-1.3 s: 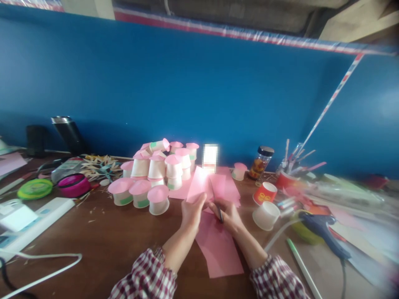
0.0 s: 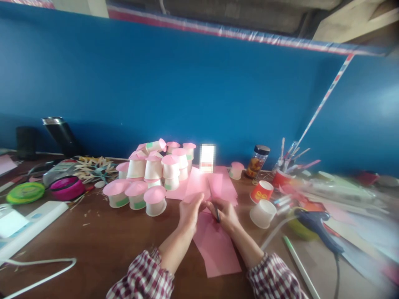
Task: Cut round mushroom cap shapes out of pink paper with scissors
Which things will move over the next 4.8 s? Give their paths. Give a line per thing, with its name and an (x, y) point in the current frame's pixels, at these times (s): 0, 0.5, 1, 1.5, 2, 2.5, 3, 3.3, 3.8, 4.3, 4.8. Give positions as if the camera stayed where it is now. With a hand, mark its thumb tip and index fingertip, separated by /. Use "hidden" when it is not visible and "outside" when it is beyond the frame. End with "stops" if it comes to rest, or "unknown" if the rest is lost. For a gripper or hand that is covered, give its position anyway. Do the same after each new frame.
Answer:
left hand: (203, 193)/(203, 196) (198, 189)/(195, 195) (197, 189)/(192, 191) (203, 193)/(198, 196) stops

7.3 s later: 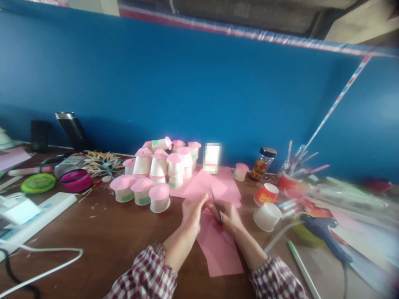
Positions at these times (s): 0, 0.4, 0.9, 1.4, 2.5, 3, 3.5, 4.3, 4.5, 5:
right hand: (208, 205)/(214, 214) (207, 206)/(211, 214) (208, 205)/(210, 213) (209, 205)/(211, 213) (208, 206)/(209, 211) stops

